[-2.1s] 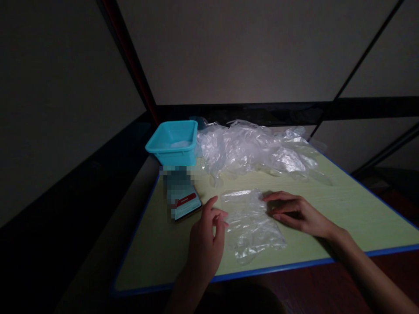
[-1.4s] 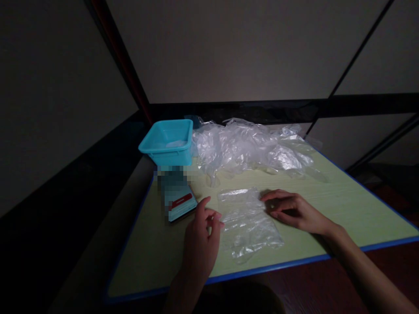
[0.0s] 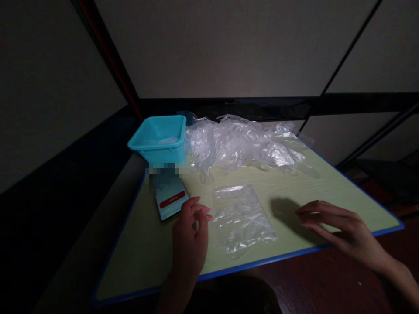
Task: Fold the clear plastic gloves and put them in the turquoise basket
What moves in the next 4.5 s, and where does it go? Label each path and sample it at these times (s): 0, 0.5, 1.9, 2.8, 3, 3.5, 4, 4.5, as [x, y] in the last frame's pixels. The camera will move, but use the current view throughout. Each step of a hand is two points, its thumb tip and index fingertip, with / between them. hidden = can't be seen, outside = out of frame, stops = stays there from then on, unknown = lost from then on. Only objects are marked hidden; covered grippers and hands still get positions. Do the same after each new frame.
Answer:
clear plastic glove: [242, 219] [242, 219] [239, 219] [237, 215] [237, 215] [236, 204] [234, 200] [235, 198]
left hand: [201, 210]/[200, 201] [210, 213]/[213, 206] [214, 215]/[218, 209] [208, 212]/[209, 207] [207, 213]/[208, 206] [206, 213]/[205, 201] [208, 213]/[204, 198] [205, 213]/[207, 203]
right hand: [307, 228]/[298, 229] [294, 245]/[279, 244] [274, 222]/[265, 221] [269, 215]/[256, 214] [268, 214]/[254, 210] [261, 201]/[248, 183] [255, 194]/[250, 182] [258, 195]/[256, 187]

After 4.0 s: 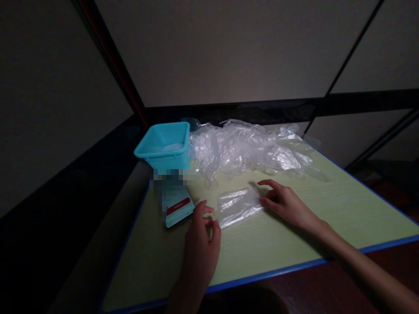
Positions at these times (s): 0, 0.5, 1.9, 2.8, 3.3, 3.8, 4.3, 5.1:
left hand: [213, 220]/[209, 205] [211, 220]/[212, 209] [242, 239]/[247, 216] [253, 258]/[258, 223] [253, 257]/[258, 223] [255, 261]/[258, 226] [254, 261]/[258, 228] [244, 263]/[258, 231]
right hand: [262, 199]/[256, 187] [264, 200]/[263, 192] [257, 190]/[257, 190] [276, 225]/[268, 224] [270, 237]/[258, 220] [269, 237]/[257, 220] [269, 232]/[258, 213] [269, 228]/[259, 214]

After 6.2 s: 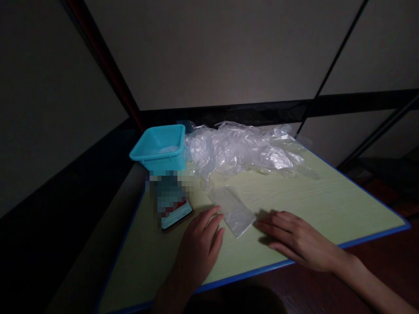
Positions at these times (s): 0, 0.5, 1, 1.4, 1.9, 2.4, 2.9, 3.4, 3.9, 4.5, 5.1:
clear plastic glove: [234, 211] [233, 211] [229, 212] [224, 205] [230, 216] [229, 210] stops
left hand: [220, 228]/[227, 218] [228, 238]/[237, 233] [248, 265]/[256, 242] [252, 259]/[257, 242] [247, 256]/[257, 243] stops
right hand: [270, 244]/[256, 227] [264, 249]/[253, 228] [252, 219]/[236, 216] [226, 245]/[211, 242] [214, 202]/[209, 212] [209, 179]/[205, 186] [214, 167]/[214, 174] [213, 185]/[209, 180] [210, 188]/[208, 180] [209, 181]/[210, 181] [212, 188]/[209, 181]

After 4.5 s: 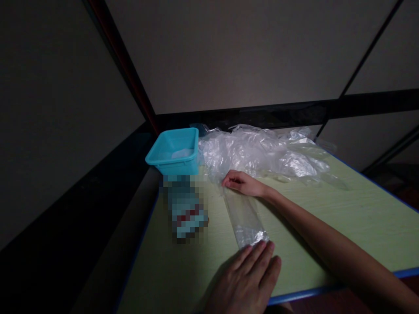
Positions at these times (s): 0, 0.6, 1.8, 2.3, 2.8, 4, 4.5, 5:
left hand: [270, 279]/[279, 260] [269, 279]/[279, 260] [261, 279]/[280, 262] [263, 279]/[280, 262] [271, 281]/[279, 266] [265, 293]/[282, 265] outside/[276, 251] [266, 312]/[268, 230]
right hand: [224, 188]/[224, 187] [226, 195]/[224, 187] [225, 194]/[226, 188] [233, 198]/[227, 203] [246, 263]/[222, 248] [237, 186]/[231, 188] [280, 247]/[268, 243] [275, 248]/[278, 247]

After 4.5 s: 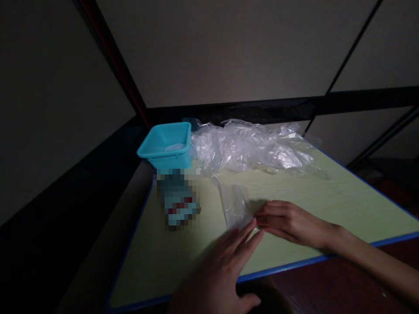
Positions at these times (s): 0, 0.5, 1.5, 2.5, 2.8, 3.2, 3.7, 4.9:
clear plastic glove: [236, 208] [238, 207] [240, 207] [239, 204] [240, 205] [240, 208] [244, 210] [243, 206]
left hand: [251, 302]/[261, 233] [250, 284]/[253, 214] [239, 244]/[250, 225] [251, 264]/[255, 221] [247, 253]/[249, 221] [245, 251]/[246, 218] [244, 247]/[248, 219] [229, 209]/[219, 184]
right hand: [264, 230]/[254, 227] [260, 231]/[264, 231] [264, 229]/[264, 231] [269, 229]/[268, 232] [264, 232]/[269, 235] [263, 230]/[258, 229] [267, 228]/[257, 228] [251, 204]/[253, 193]

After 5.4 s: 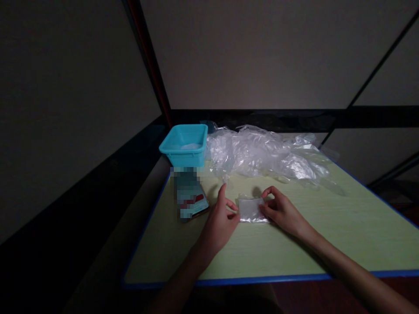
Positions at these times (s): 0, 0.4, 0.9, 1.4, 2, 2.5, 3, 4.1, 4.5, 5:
left hand: [237, 216]/[227, 184] [238, 219]/[229, 185] [236, 216]/[233, 182] [245, 213]/[245, 191] unknown
right hand: [259, 207]/[264, 199] [259, 205]/[264, 196] [260, 204]/[261, 197] [260, 203]/[261, 198] [261, 201]/[265, 195] [254, 228]/[245, 203] [254, 238]/[247, 204] [264, 223]/[257, 221] [266, 218]/[259, 218] [262, 204]/[259, 192]

